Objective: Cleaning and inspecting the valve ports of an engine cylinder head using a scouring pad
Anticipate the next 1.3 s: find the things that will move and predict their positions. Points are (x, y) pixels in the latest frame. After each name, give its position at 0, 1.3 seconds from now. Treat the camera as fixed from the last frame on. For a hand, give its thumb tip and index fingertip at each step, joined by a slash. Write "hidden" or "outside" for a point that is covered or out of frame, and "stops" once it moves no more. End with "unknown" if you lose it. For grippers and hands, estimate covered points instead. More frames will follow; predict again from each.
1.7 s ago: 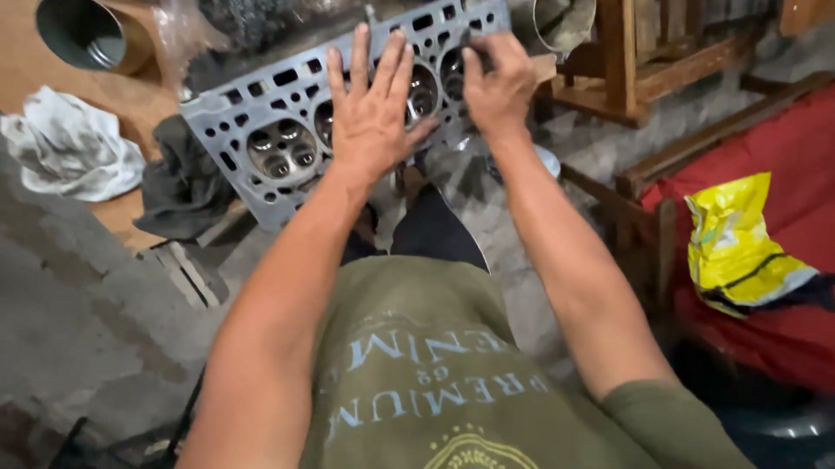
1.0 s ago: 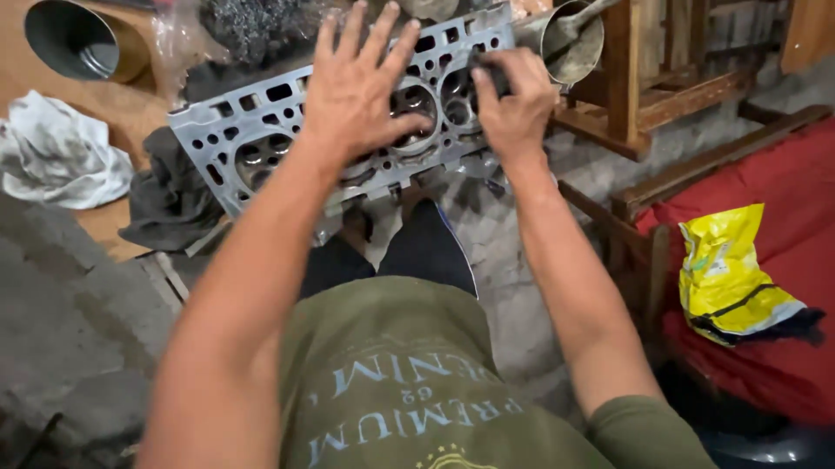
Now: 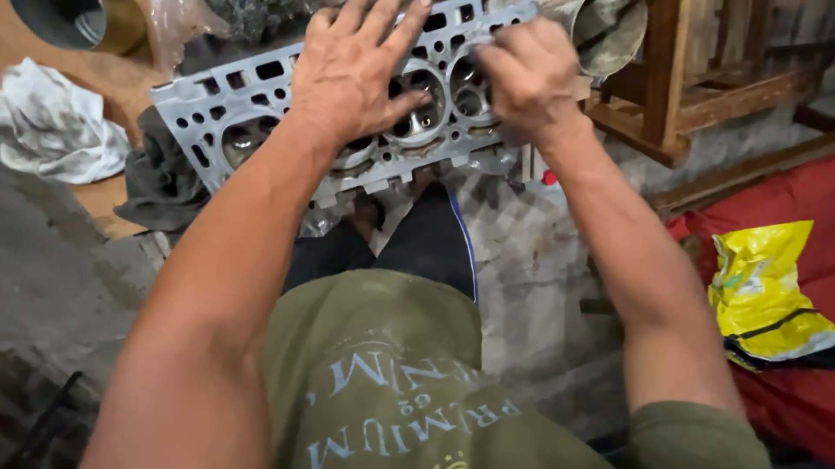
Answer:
small dark scouring pad: (478, 60) (460, 54)
right hand: (486, 41)/(488, 48) (476, 49)/(472, 60)

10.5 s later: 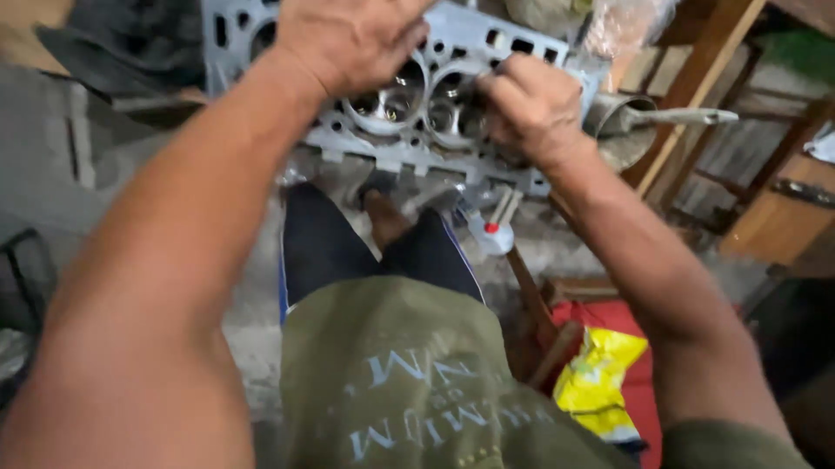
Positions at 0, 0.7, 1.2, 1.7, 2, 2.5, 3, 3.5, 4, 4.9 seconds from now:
small dark scouring pad: (480, 98) (471, 81) (464, 76) (567, 121) (542, 133) (509, 114) (507, 158) (475, 112) (467, 109) (423, 110)
right hand: (487, 82)/(482, 82) (475, 69)/(478, 80) (471, 65)/(469, 73) (553, 92)/(554, 90) (533, 116)/(536, 114) (505, 84)/(507, 94) (498, 153)/(502, 148) (476, 93)/(475, 112) (450, 97)/(457, 91) (428, 95)/(429, 111)

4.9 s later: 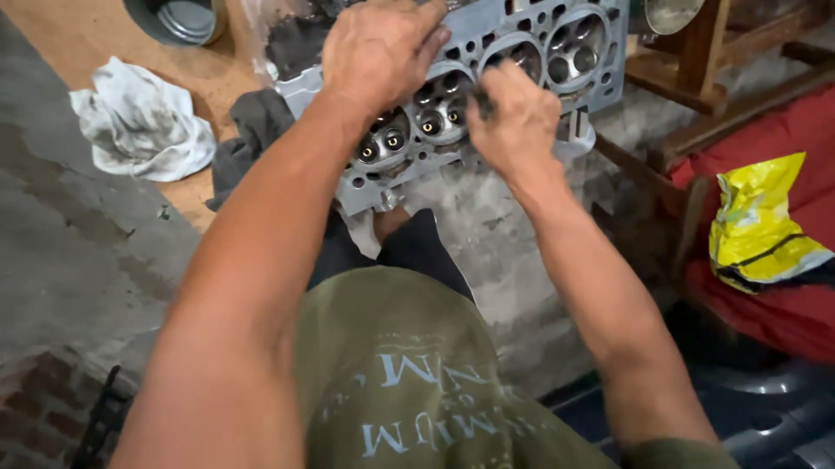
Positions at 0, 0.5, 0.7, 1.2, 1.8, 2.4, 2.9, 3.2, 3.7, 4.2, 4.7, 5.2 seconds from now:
small dark scouring pad: (481, 102) hidden hidden hidden hidden (580, 137) (537, 119) (529, 122) (498, 109) (463, 88) (457, 99) (460, 95)
left hand: (443, 28)/(429, 20) (420, 38)/outside (421, 34)/(410, 12) (428, 42)/outside (428, 43)/(425, 2) (443, 56)/(426, 20) (440, 56)/(420, 28) (438, 56)/(424, 20) (379, 56)/(360, 40) (382, 56)/(365, 44) (382, 53)/(364, 39) (380, 49)/(355, 57)
right hand: (479, 87)/(487, 99) (454, 463)/(449, 453) outside outside outside (564, 130)/(570, 118) (515, 111)/(522, 103) (524, 120)/(527, 110) (478, 103)/(486, 93) (454, 74)/(465, 77) (446, 86)/(458, 91) (446, 84)/(457, 92)

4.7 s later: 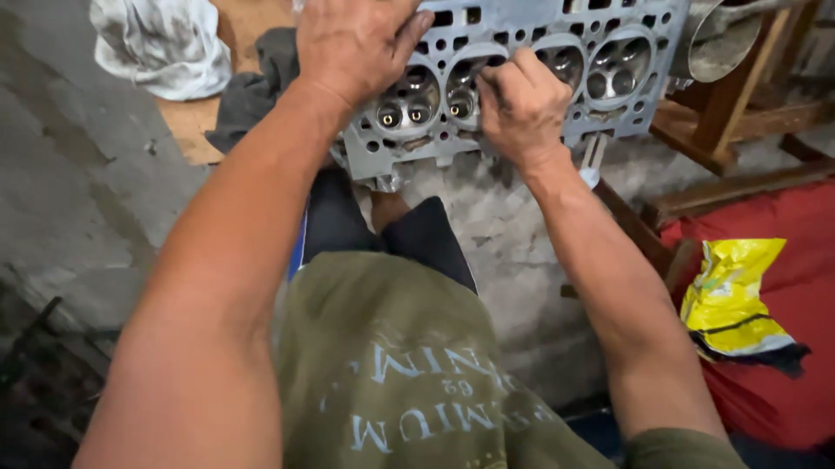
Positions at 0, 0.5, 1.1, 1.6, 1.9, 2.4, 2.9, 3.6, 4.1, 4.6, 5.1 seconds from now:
small dark scouring pad: (488, 85) (492, 80) (492, 87) (492, 79) (490, 78) (498, 81) (478, 90) (498, 82) (459, 66) (461, 123) (507, 106)
left hand: (424, 17)/outside (422, 14)/(395, 18) (432, 24)/(414, 8) (429, 21)/(409, 5) (430, 21)/(410, 5) (431, 22)/(411, 7) (431, 22)/(413, 7) (431, 22)/outside (431, 23)/(409, 11) stops
right hand: (481, 67)/(490, 77) (482, 64)/(490, 76) (480, 65)/(486, 79) (479, 63)/(484, 74) (480, 63)/(485, 73) (490, 63)/(493, 73) (473, 64)/(476, 76) (497, 59)/(497, 70) (462, 51)/(467, 57) (449, 104)/(455, 111) (496, 88)/(498, 83)

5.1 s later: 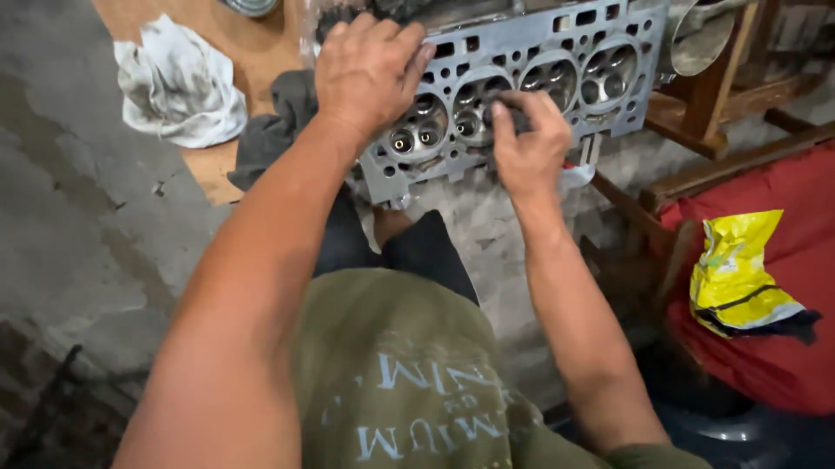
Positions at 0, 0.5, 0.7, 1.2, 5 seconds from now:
small dark scouring pad: (513, 117) (464, 96) (462, 101) (465, 102) (556, 102)
right hand: (501, 102)/(502, 97) (468, 89)/(471, 97) (470, 93)/(463, 99) (474, 88)/(481, 106) (535, 91)/(542, 89)

